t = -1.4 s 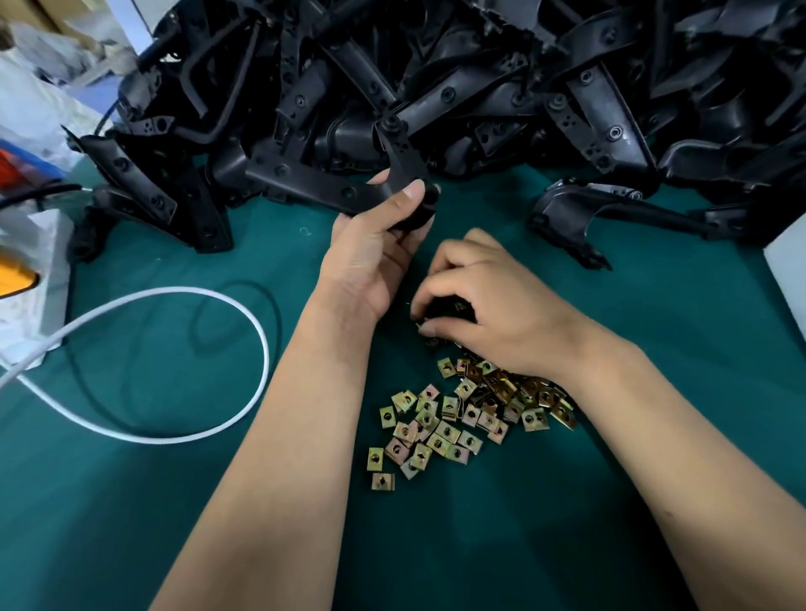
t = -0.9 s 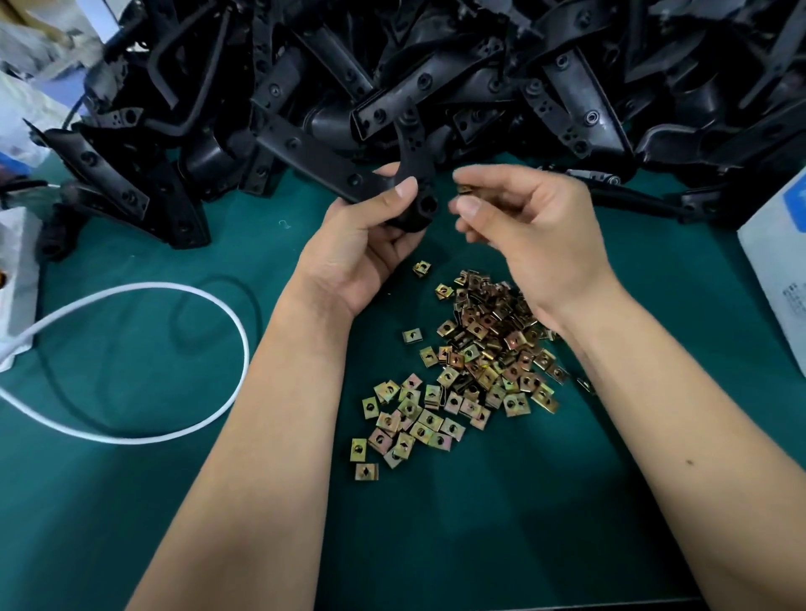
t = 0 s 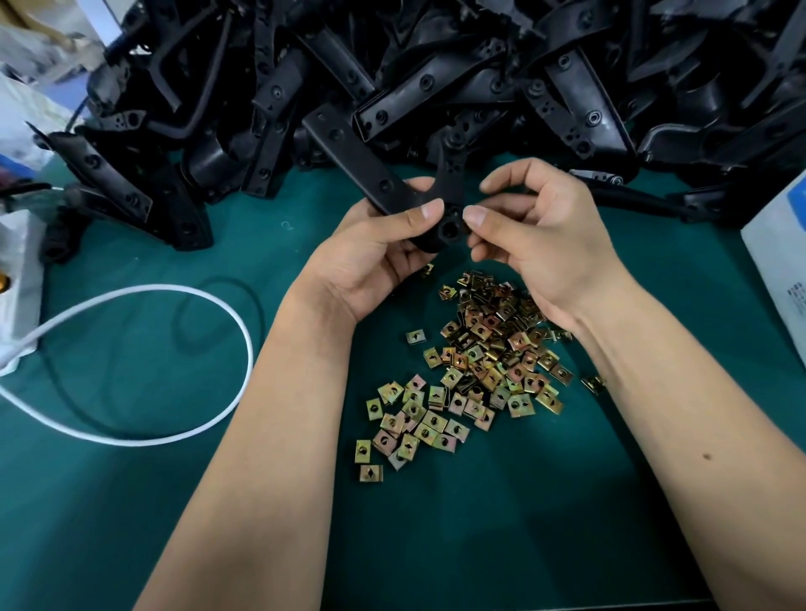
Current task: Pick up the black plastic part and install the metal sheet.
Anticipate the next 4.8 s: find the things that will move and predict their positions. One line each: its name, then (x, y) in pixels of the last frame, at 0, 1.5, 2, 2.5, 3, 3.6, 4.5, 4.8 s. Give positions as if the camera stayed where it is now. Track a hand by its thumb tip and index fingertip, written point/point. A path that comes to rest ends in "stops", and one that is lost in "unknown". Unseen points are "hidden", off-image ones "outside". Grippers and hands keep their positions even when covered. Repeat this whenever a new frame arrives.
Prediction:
black plastic bracket: (403, 199) (403, 201) (409, 203) (394, 192) (360, 188) (397, 194) (405, 200) (412, 206)
brass metal clip: (463, 215) (463, 221) (460, 226) (438, 211) (418, 197) (450, 227) (458, 235) (459, 247)
brass metal clip: hidden hidden hidden hidden hidden (481, 188) (482, 189) (472, 202)
left hand: (439, 209)/(439, 186) (440, 217)/(443, 189) (450, 226)/(442, 198) (449, 227)/(419, 191) (410, 178)/(388, 174) (447, 209)/(426, 184) (452, 214)/(434, 191) (459, 228)/(441, 203)
right hand: (469, 216)/(484, 195) (470, 221)/(491, 190) (466, 226)/(492, 197) (461, 228)/(483, 203) (398, 326)/(410, 321) (490, 196)/(477, 181) (486, 195)/(486, 191) (477, 206)/(493, 181)

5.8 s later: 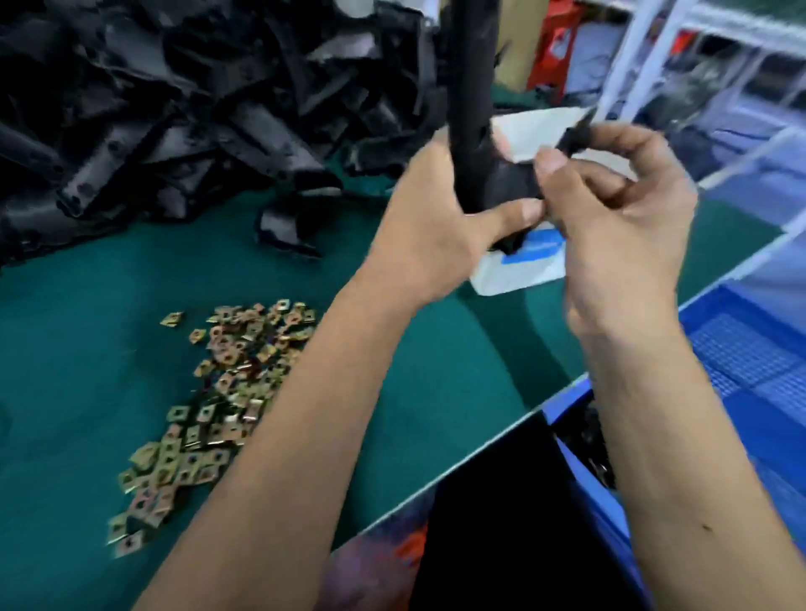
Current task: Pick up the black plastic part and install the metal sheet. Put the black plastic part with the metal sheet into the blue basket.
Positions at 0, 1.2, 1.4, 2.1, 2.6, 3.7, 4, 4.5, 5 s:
black plastic bracket: (296, 220) hidden hidden (244, 216) (214, 246) (93, 267) (75, 261) (103, 264) (104, 259)
brass metal clip: hidden hidden hidden hidden hidden (193, 291) (184, 296) (204, 244) (190, 255)
left hand: (525, 217)/(495, 171) (708, 422)/(710, 415) (755, 345)/(768, 344) (201, 254)/(200, 248) (158, 265)/(151, 261) (181, 295)/(173, 288) (173, 295)/(159, 288) (199, 303)/(108, 219) (178, 282)/(113, 207)
right hand: (545, 159)/(576, 147) (712, 429)/(716, 430) (773, 345)/(764, 337) (251, 229)/(260, 198) (247, 225)/(237, 216) (202, 298)/(192, 289) (197, 298)/(194, 291) (220, 255)/(199, 240) (204, 257)/(186, 255)

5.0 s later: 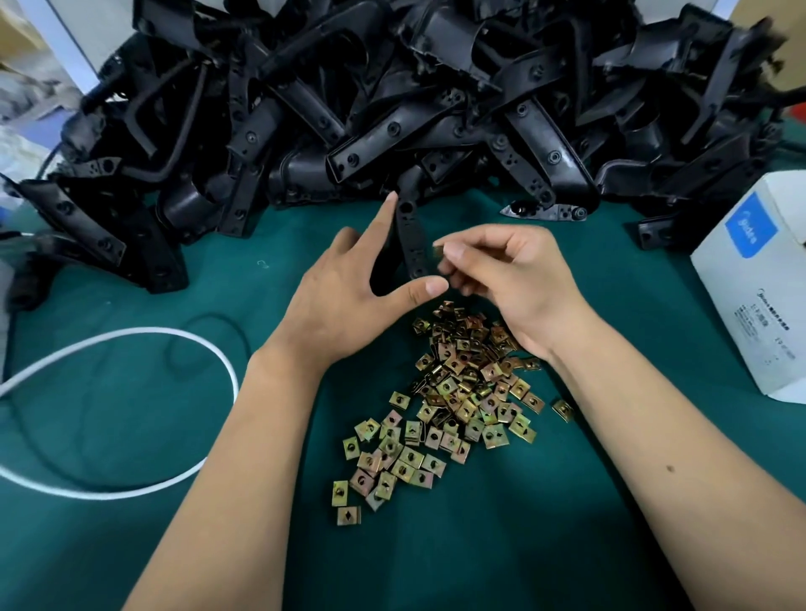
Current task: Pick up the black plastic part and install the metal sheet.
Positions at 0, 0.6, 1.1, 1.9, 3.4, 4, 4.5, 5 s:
black plastic bracket: (403, 242) (410, 241) (416, 240) (417, 240) (332, 224) (428, 261) (433, 272) (443, 273)
brass metal clip: (440, 248) (437, 258) (443, 258) (442, 259) (351, 229) (447, 277) (452, 290) (463, 293)
left hand: (438, 276)/(388, 185) (443, 279)/(395, 183) (451, 284)/(403, 180) (450, 284)/(401, 180) (365, 244)/(325, 176) (460, 307)/(427, 197) (468, 322)/(441, 209) (483, 327)/(452, 208)
right hand: (449, 253)/(438, 248) (445, 259)/(441, 250) (447, 260)/(454, 240) (445, 261)/(460, 243) (395, 276)/(405, 268) (466, 236)/(459, 249) (466, 244)/(464, 260) (460, 243)/(472, 267)

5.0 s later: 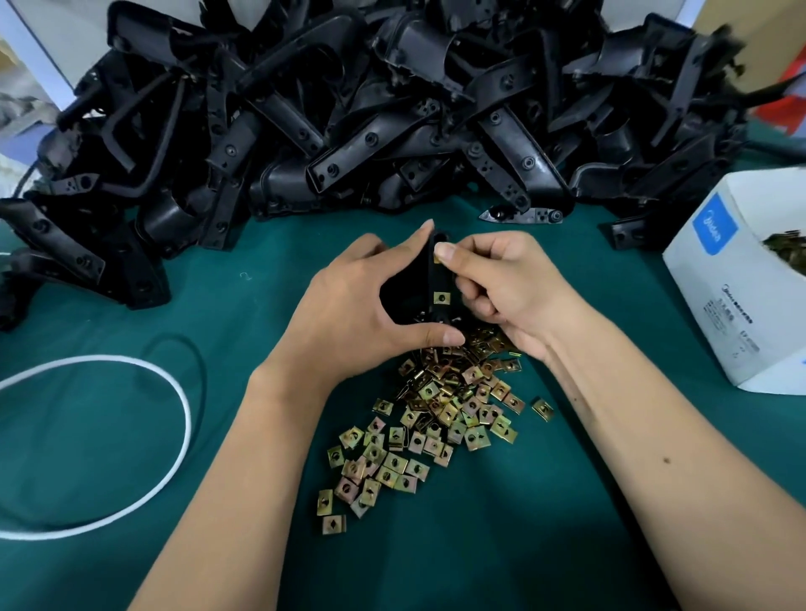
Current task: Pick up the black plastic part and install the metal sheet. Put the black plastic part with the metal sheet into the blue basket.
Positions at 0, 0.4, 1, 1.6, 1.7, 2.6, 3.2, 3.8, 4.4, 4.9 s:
black plastic bracket: (422, 280) (541, 240) outside hidden hidden hidden hidden hidden hidden hidden
black plastic bracket: hidden hidden hidden hidden hidden hidden (362, 226) (313, 208) (386, 272) (351, 268)
left hand: (462, 332)/(429, 216) (591, 292)/(546, 151) outside outside outside (383, 251)/(391, 253) (361, 194)/(385, 184) (334, 192)/(339, 207) (373, 262)/(384, 241) (351, 298)/(361, 280)
right hand: (439, 249)/(451, 272) (557, 192)/(572, 234) outside outside outside (501, 201)/(506, 172) (346, 263)/(358, 220) (487, 264)/(501, 248) (445, 257)/(441, 260) (439, 276)/(433, 248)

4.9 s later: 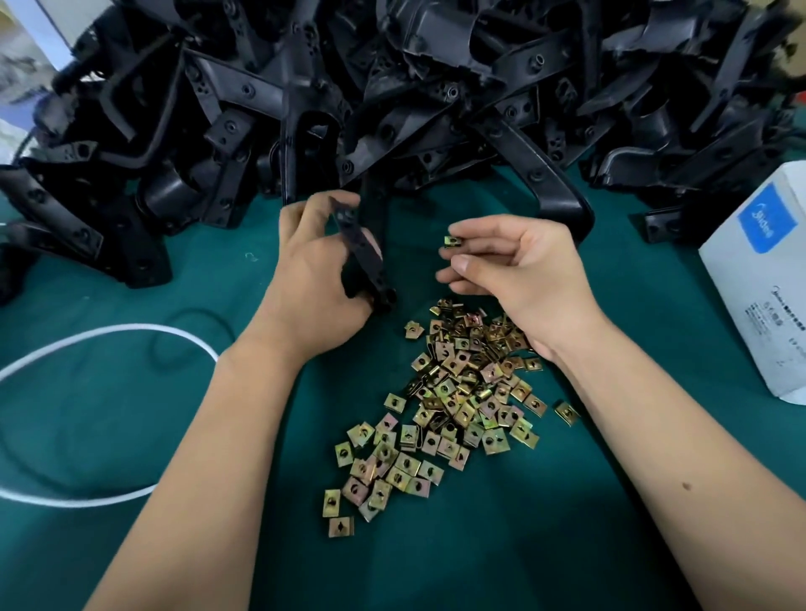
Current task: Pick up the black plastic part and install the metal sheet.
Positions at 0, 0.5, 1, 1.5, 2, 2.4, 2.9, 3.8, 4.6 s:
black plastic bracket: (363, 252) (237, 176) (315, 245) (367, 259) (373, 261) (374, 261) (382, 260) (383, 272) (351, 273)
brass metal clip: (452, 241) (456, 248) (444, 253) (430, 258) (436, 253) (435, 259) (446, 257) (443, 283) (458, 249)
left hand: (362, 285)/(373, 266) (259, 162)/(306, 176) (291, 178)/(341, 215) (391, 261)/(407, 257) (397, 259)/(409, 256) (400, 261)/(412, 261) (408, 260)/(419, 258) (411, 278)/(419, 282) (383, 267)/(389, 269)
right hand: (457, 264)/(452, 234) (467, 246)/(456, 261) (468, 241)/(463, 236) (436, 264)/(436, 253) (442, 259)/(440, 248) (442, 265)/(441, 255) (452, 264)/(440, 252) (444, 287)/(442, 293) (465, 258)/(458, 265)

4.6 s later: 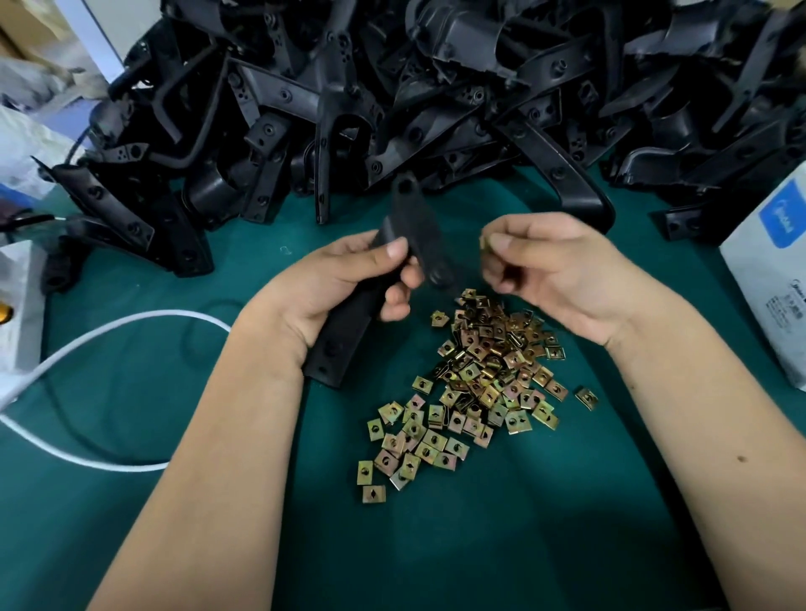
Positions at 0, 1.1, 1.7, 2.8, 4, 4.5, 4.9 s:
black plastic bracket: (384, 262) (395, 276) (399, 277) (404, 274) (402, 286) stops
brass metal clip: (484, 242) (447, 250) (451, 258) (455, 252) (452, 241) (449, 249) (452, 253)
left hand: (414, 256)/(420, 259) (427, 265)/(430, 257) (433, 268)/(434, 261) (430, 270)/(437, 261) (438, 267)/(438, 252) (438, 270)/(438, 255) (442, 275)/(442, 253)
right hand: (490, 250)/(483, 256) (450, 254)/(451, 246) (455, 265)/(456, 255) (458, 257)/(460, 264) (460, 250)/(454, 236) (457, 255)/(456, 247) (457, 248)/(464, 231)

